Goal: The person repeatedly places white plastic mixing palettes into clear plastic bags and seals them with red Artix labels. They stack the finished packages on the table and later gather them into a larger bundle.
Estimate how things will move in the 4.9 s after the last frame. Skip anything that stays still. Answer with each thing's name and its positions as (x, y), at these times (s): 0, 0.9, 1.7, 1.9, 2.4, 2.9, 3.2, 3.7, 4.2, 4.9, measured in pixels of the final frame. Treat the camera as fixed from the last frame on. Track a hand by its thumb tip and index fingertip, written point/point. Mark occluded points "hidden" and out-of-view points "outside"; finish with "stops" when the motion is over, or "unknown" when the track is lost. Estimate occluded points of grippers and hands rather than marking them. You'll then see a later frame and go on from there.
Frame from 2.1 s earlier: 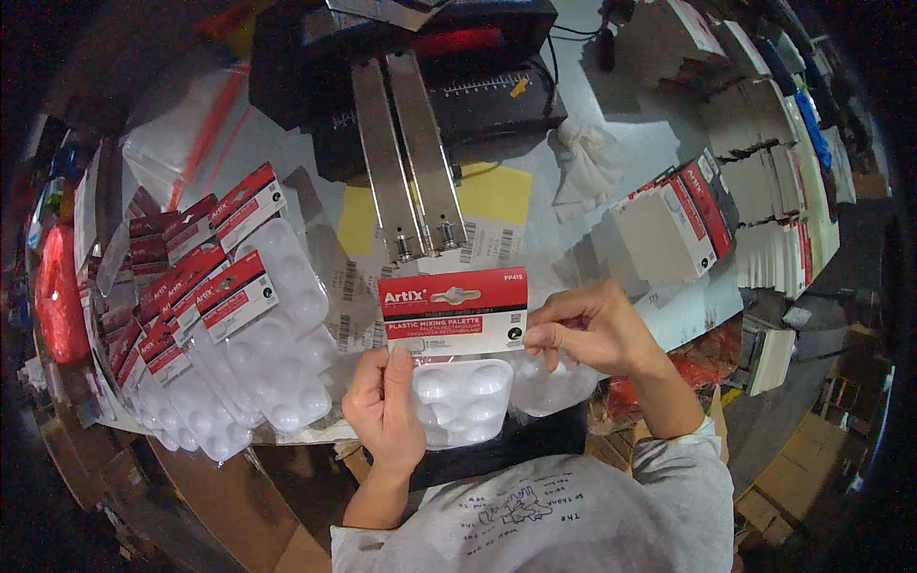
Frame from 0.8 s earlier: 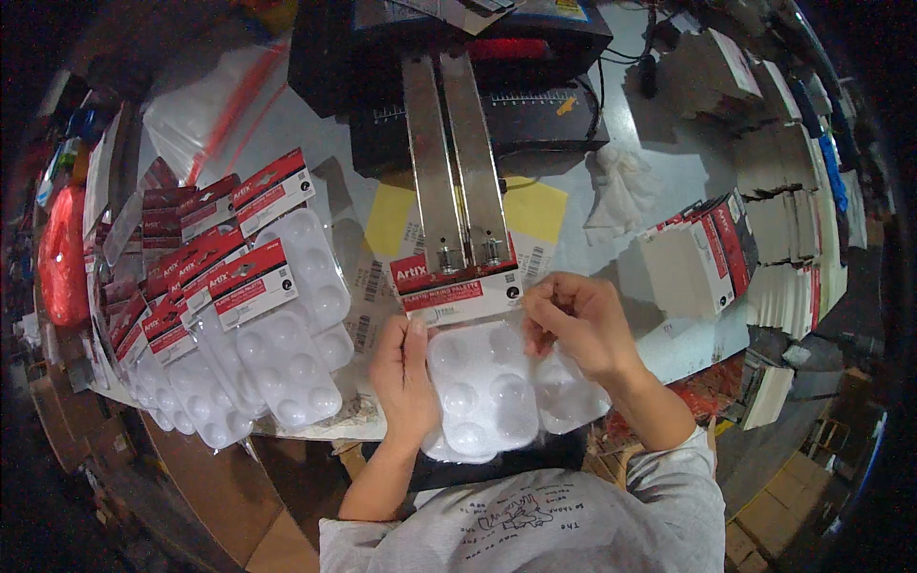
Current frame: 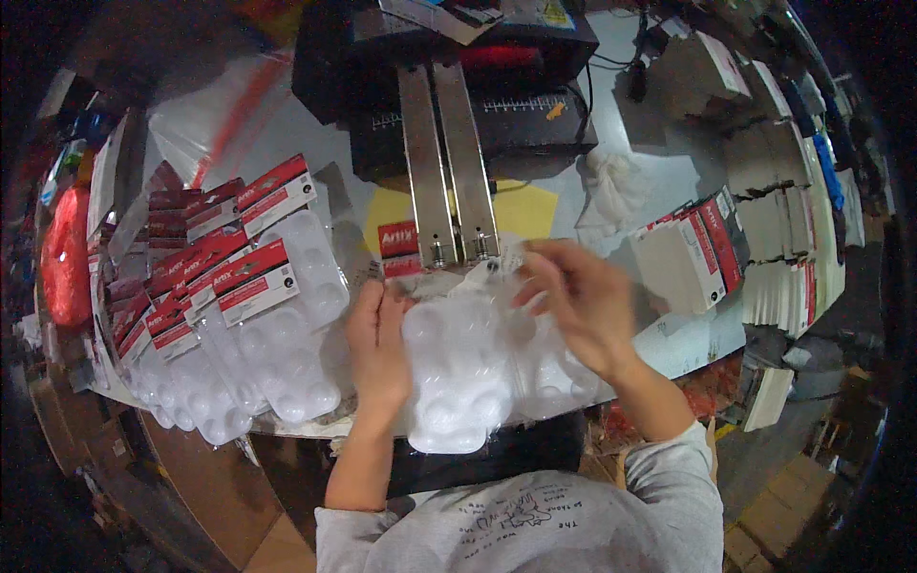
bagged white palette with red Artix label: (450, 332) (310, 332) stops
bagged white palette: (447, 435) (502, 392) (485, 417) (488, 418) (463, 418) (468, 395) (468, 372) (467, 359) (364, 362) (238, 361)
red Artix header card: hidden (715, 233) (503, 348) (494, 343) (456, 316) (451, 295) (442, 272) (441, 257) (316, 266) (219, 271)
left hand: (373, 302)/(380, 298) (457, 346)/(452, 340) (463, 371)/(463, 368) (456, 368)/(455, 369) (402, 344)/(418, 351) (403, 326)/(413, 341) (400, 304)/(409, 319) (394, 280)/(408, 292) (282, 304)/(286, 296) (409, 353)/(391, 348)
right hand: (557, 253)/(553, 240) (690, 238)/(726, 213) (501, 373)/(532, 335) (502, 346)/(530, 308) (526, 345)/(521, 357) (521, 311)/(519, 329) (515, 285)/(511, 299) (514, 265)/(508, 276) (684, 222)/(688, 221) (686, 242)/(725, 204)

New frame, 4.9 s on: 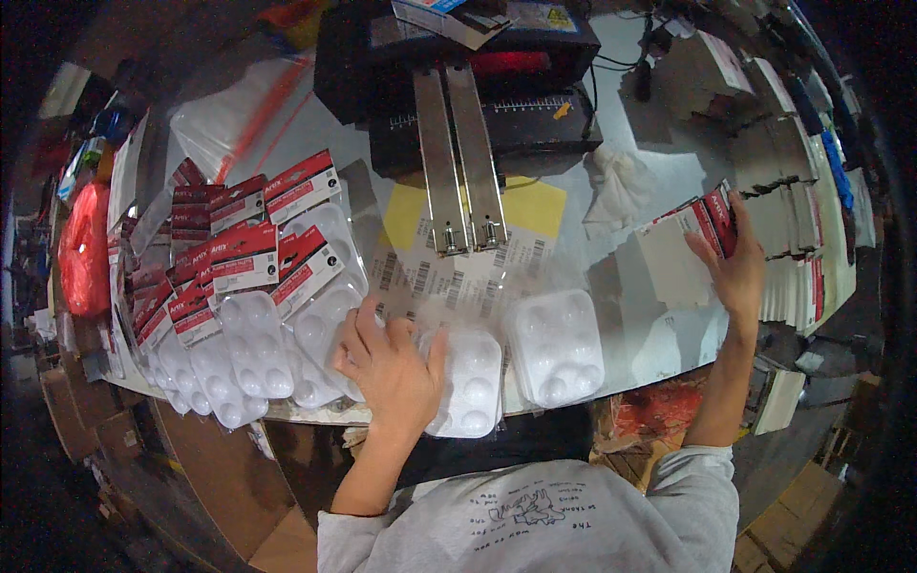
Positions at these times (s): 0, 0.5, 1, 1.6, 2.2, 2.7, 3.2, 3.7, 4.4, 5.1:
bagged white palette: (464, 382) (463, 403) (501, 449) (501, 440) (496, 435) (499, 414) (512, 417) (504, 418) (488, 396) (482, 406)
red Artix header card: (716, 219) (777, 247) (742, 222) (722, 220) (781, 241) (557, 308) (534, 328) (534, 336) (502, 313) (472, 318)
left hand: (423, 340)/(407, 335) (420, 346)/(433, 340) (487, 404)/(504, 401) (484, 390)/(500, 387) (478, 384)/(494, 369) (476, 366)/(491, 354) (490, 373)/(497, 367) (489, 369)/(495, 369) (443, 341)/(449, 347) (423, 344)/(437, 343)
right hand: (692, 237)/(730, 199) (737, 219)/(768, 208) (735, 214)/(753, 200) (697, 231)/(737, 209) (752, 244)/(765, 233) (535, 334)/(564, 304) (551, 288)/(560, 288) (533, 317)/(535, 300) (540, 298)/(545, 283) (538, 341)/(537, 351)

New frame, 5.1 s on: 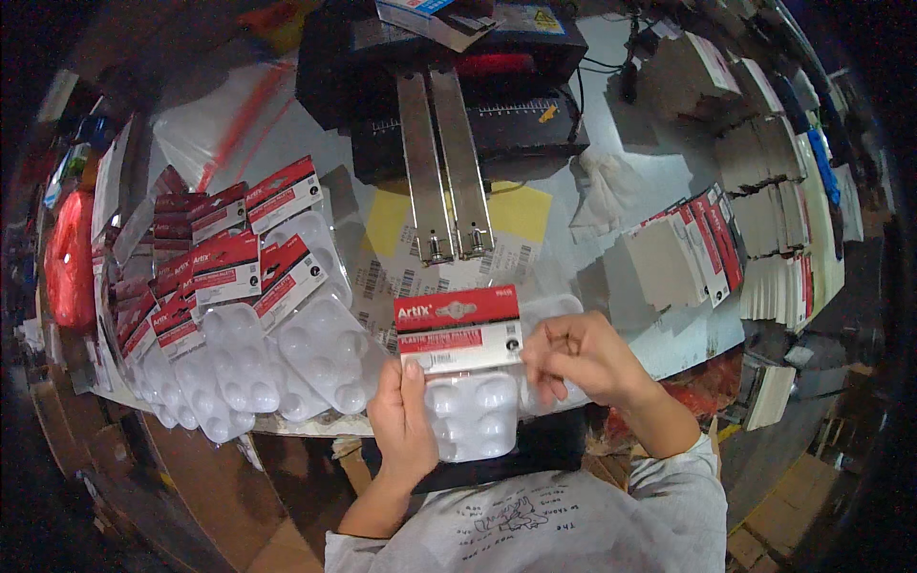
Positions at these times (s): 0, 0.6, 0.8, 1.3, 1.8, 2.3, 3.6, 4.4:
bagged white palette: (471, 415) (451, 368) (319, 364) (256, 351) stops
red Artix header card: (458, 328) (438, 259) (256, 273) (216, 269) stops
bagged white palette: (441, 365) (441, 365) (441, 365) (441, 365) (474, 435) (478, 408) (478, 397) (463, 404)
red Artix header card: hidden hidden hidden hidden (712, 225) (521, 334) (468, 309) (454, 310)
left hand: (410, 355)/(423, 353) (382, 296)/(389, 304) (224, 326)/(229, 319) (414, 337)/(394, 332) (440, 363)/(456, 357) (464, 376)/(467, 367) (413, 345)/(423, 349) (407, 327)/(415, 344)
right hand: (526, 349)/(526, 359) (586, 188)/(591, 184) (601, 171)/(602, 155) (627, 205)/(647, 158) (695, 225)/(728, 211) (487, 370)/(513, 326) (538, 344)/(531, 346) (515, 320)/(517, 338)

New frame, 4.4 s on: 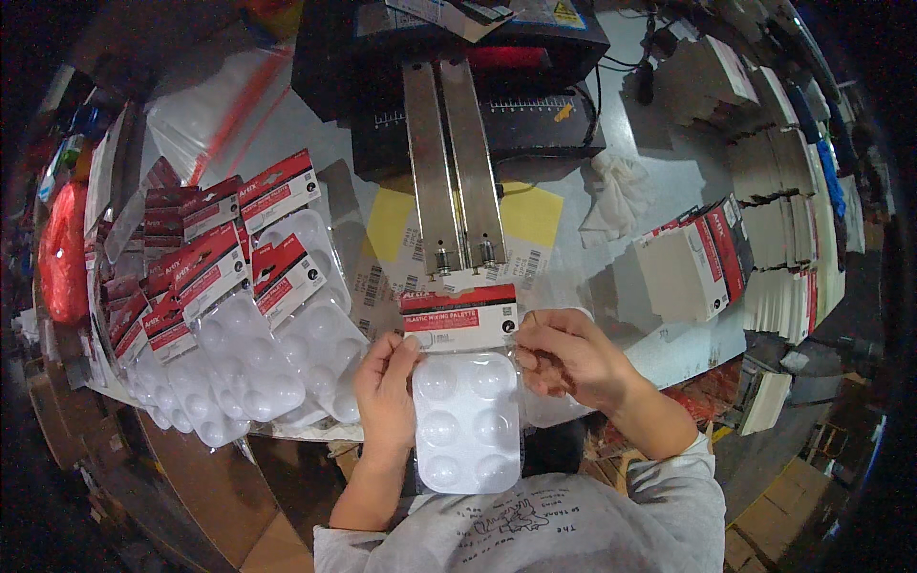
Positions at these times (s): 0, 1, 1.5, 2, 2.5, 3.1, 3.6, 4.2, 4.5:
bagged white palette: (467, 423) (477, 414) (478, 410) (480, 414) (471, 361) (340, 405) (247, 356) stops
red Artix header card: (457, 318) (455, 306) (453, 293) (456, 300) (446, 244) (297, 282) (206, 271) stops
bagged white palette: hidden hidden hidden hidden hidden (454, 391) (452, 383) (499, 434) (489, 437)
red Artix header card: hidden hidden hidden hidden hidden (722, 226) (722, 232) (529, 357) (508, 371)
left hand: (407, 334)/(416, 352) (407, 339)/(417, 353) (394, 312)/(405, 330) (409, 327)/(421, 342) (403, 280)/(410, 292) (255, 333)/(265, 327) (533, 317)/(510, 311) (478, 392)/(486, 386) (467, 387)/(468, 384)
right hand: (521, 330)/(522, 349) (524, 326)/(529, 335) (530, 299)/(527, 307) (524, 313)/(523, 318) (513, 269)/(517, 276) (702, 226)/(730, 196) (696, 230)/(732, 213) (516, 361)/(532, 334) (507, 380)/(522, 354)

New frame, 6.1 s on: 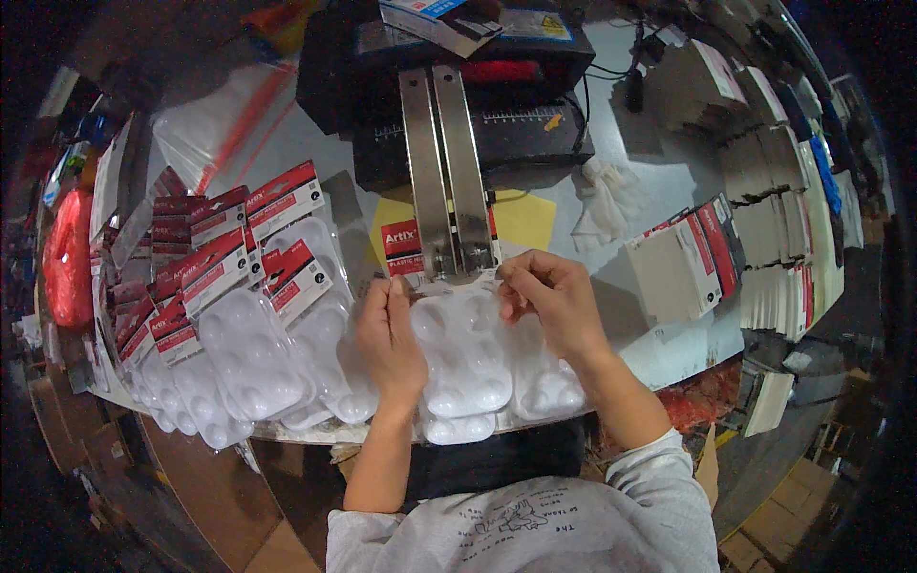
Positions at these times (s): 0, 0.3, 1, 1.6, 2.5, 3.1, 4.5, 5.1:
bagged white palette: (463, 352) (300, 397) (259, 366) (259, 366) (259, 366) hidden hidden hidden
red Artix header card: (438, 246) (257, 298) (210, 284) (210, 284) (210, 284) hidden hidden hidden
bagged white palette: (458, 427) (458, 427) (486, 411) (486, 423) (470, 405) (455, 365) (258, 353) (258, 353)
red Artix header card: hidden (713, 233) (644, 321) (503, 350) (459, 309) (441, 260) (228, 264) (228, 264)
bagged white palette: hidden hidden hidden hidden hidden hidden (502, 423) (482, 417)
red Artix header card: hidden hidden hidden hidden hidden hidden (525, 338) (500, 337)
left hand: (391, 287)/(402, 306) (239, 329)/(229, 315) (453, 388)/(444, 380) (458, 378)/(458, 383) (409, 343)/(420, 352) (387, 300)/(391, 308) (462, 373)/(452, 359) (442, 366)/(441, 366)
right hand: (512, 274)/(502, 280) (690, 226)/(736, 191) (604, 325)/(628, 277) (497, 358)/(509, 337) (524, 333)/(521, 345) (546, 269)/(537, 263) (520, 336)/(522, 303) (519, 326)/(523, 298)

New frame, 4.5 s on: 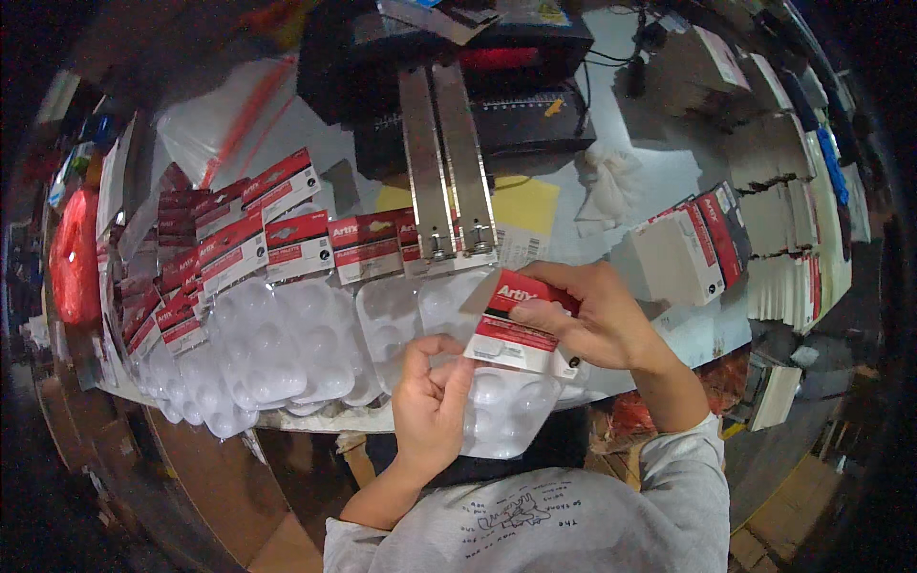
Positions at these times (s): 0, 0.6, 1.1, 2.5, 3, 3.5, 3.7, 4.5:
bagged white palette: (504, 411) (483, 404) (469, 405) (257, 364) stops
red Artix header card: (526, 324) (500, 322) (458, 312) (229, 271) stops
bagged white palette: hidden hidden (557, 336) (543, 348) (490, 409) (497, 405) (489, 395) (465, 349)
red Artix header card: hidden hidden hidden (719, 233) (583, 272) (516, 335) (499, 321) (442, 250)
left hand: (463, 359)/(454, 345) (444, 352)/(443, 353) (407, 343)/(417, 356) (507, 314)/(493, 309) (464, 366)/(470, 362) (472, 360)/(470, 363) (448, 348)/(450, 354) (395, 285)/(407, 300)
right hand: (520, 321)/(523, 289) (519, 311)/(524, 284) (531, 337)/(526, 348) (687, 246)/(720, 211) (563, 307)/(571, 276) (513, 352)/(527, 326) (530, 325)/(539, 300) (513, 273)/(506, 283)

